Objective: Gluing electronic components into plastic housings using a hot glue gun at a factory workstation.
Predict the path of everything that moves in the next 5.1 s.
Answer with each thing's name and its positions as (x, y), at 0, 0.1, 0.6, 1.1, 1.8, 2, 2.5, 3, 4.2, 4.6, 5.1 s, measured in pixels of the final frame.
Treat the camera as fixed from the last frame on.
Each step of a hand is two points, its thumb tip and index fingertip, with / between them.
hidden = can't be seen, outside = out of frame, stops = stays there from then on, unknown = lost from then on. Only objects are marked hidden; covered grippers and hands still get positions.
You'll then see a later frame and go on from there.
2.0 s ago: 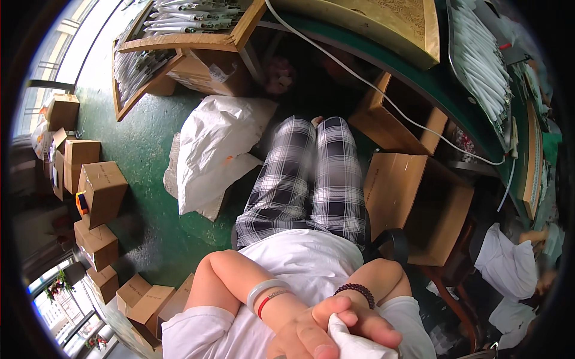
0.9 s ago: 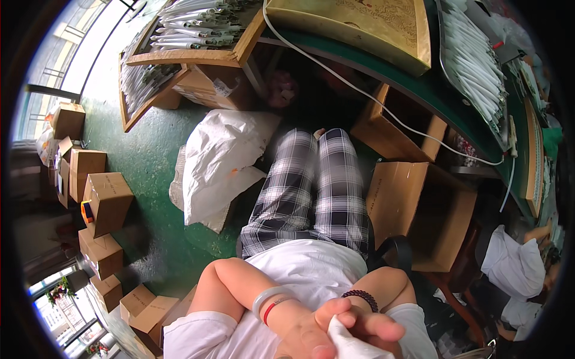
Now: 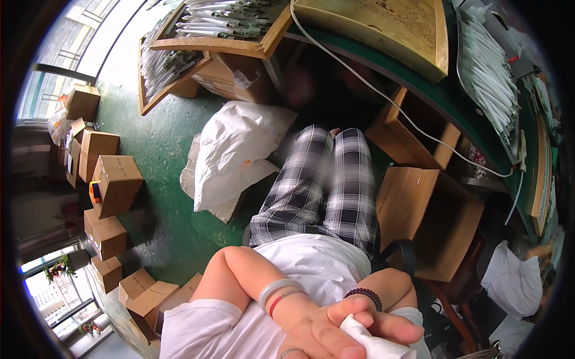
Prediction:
white paper tissue: (376, 343) (377, 344) (370, 356) (373, 336) (349, 348) (344, 352) outside outside outside outside (311, 340)
left hand: (373, 327)/(321, 335) (375, 332)/(327, 345) (366, 298)/(335, 304) (350, 284)/(314, 291) (260, 348)/(305, 351) (333, 347)/(369, 343) outside outside outside outside (276, 317)/(298, 329)
right hand: (334, 324)/(348, 295) outside/(402, 335) outside/(357, 348) (426, 307)/(453, 287) outside/(391, 358) outside/(361, 358) outside/(427, 352) (388, 354)/(425, 337) outside/(417, 332) (397, 338)/(423, 317) outside/(423, 335)

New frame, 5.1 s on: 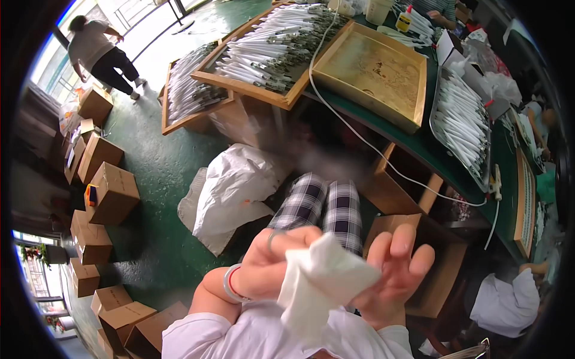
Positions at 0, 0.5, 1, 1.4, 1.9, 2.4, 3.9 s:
white paper tissue: (322, 283) (288, 342) (311, 289) (323, 256) (332, 227) (318, 273) outside
left hand: (294, 268)/(312, 273) (280, 353)/(301, 356) (255, 353)/(302, 354) (269, 350)/(297, 347) (309, 228)/(314, 221) (288, 285)/(283, 288) outside
right hand: (353, 315)/(402, 269) (407, 351)/(420, 334) (434, 340)/(417, 330) (414, 350)/(401, 339) (341, 232)/(350, 206) (357, 318)/(391, 261) outside

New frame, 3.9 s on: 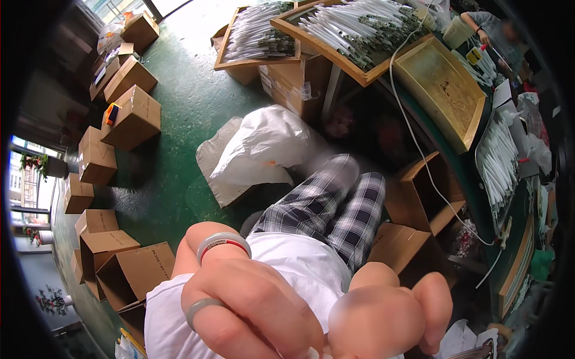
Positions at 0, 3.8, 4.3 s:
left hand: outside (270, 179)/(272, 182) (247, 196)/(243, 191)
right hand: (439, 350)/(433, 329) (473, 243)/(478, 239) (389, 269)/(394, 267)

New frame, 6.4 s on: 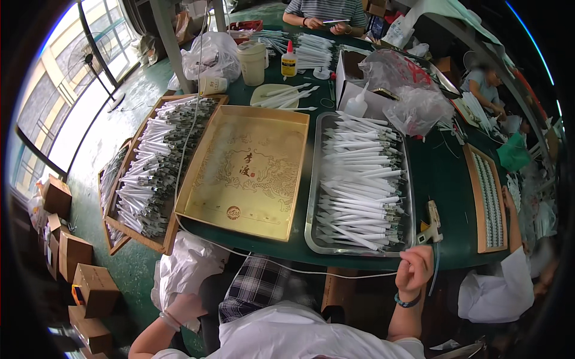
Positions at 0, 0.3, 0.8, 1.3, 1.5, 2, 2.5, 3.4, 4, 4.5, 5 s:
shallow gold box lid: (246, 169) (246, 169) (246, 169) (242, 171) (245, 166) (330, 179) (469, 344) (344, 274) hidden hidden hidden
left hand: (206, 311)/(200, 306) (320, 291)/(326, 272) (363, 226)/(379, 193) (234, 237)/(234, 228) (232, 237)/(230, 232) (272, 299)/(286, 302) (277, 344)/(288, 354) (240, 301)/(248, 294) (238, 297)/(244, 287) (287, 273)/(294, 259) (318, 240)/(314, 225)
right hand: (403, 253)/(403, 249) (362, 134)/(366, 122) (355, 140)/(358, 128) (332, 220)/(334, 200) (318, 243)/(327, 219) (386, 283)/(409, 241) outside (353, 271)/(354, 270) (345, 246)/(343, 249) (336, 309)/(334, 305) (433, 255)/(434, 257)

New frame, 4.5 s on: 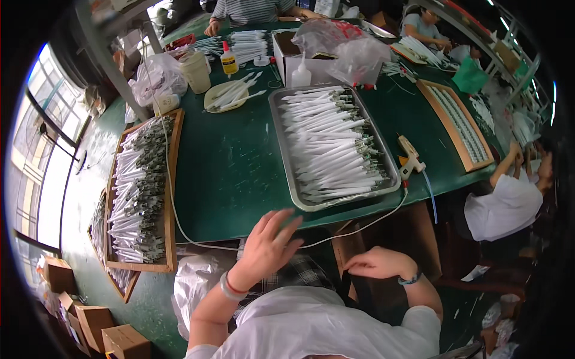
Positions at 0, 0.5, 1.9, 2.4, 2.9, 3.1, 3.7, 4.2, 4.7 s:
hot glue gun: (410, 157) (410, 157) (420, 185) (373, 199) (369, 200) (364, 197) (352, 211) (328, 170) (324, 165)
bunch of white plastic housings: hidden hidden hidden (126, 213) (128, 213) (86, 199) (217, 165) (240, 180) (255, 200)
left hand: (295, 241)/(296, 222) (313, 199)/(304, 186) (175, 225)/(178, 202) (131, 231)/(130, 209) (130, 219)/(125, 209) (103, 201)/(98, 197) (234, 168)/(233, 162) (266, 191)/(265, 178) (279, 209)/(279, 198)
right hand: (355, 265)/(351, 262) (427, 182)/(429, 184) (413, 195)/(410, 190) (364, 227)/(367, 207) (359, 231)/(361, 208) (356, 230)/(357, 210) (336, 240)/(339, 227) (309, 207)/(318, 192) (292, 198)/(300, 171)

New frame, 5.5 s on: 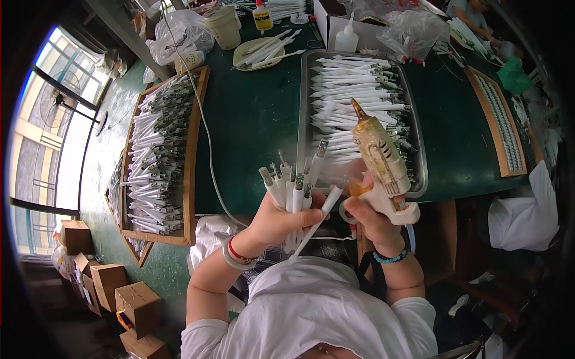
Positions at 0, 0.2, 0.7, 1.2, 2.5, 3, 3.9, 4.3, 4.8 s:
hot glue gun: (382, 163) (394, 208) (372, 221) (378, 208) (423, 199) (410, 200) (424, 178) (443, 181) (438, 189)
bunch of white plastic housings: (295, 190) (269, 191) (269, 209) (276, 217) (338, 126) (327, 131) (333, 149) (364, 119) (339, 119)
left hand: (321, 217)/(323, 201) (299, 207)/(298, 197) (288, 211)/(289, 201) (294, 213)/(290, 202) (354, 158)/(346, 153) (350, 165)/(340, 143) (351, 160)/(346, 139) (368, 139)/(360, 122) (356, 135)/(349, 122)
right hand: (353, 201)/(365, 183) (408, 243)/(379, 231) (399, 254)/(364, 248) (414, 208)/(374, 212) (428, 233)/(410, 223) (420, 244)/(400, 223) (451, 187)/(420, 201) (461, 198)/(433, 206) (447, 224)/(424, 210)

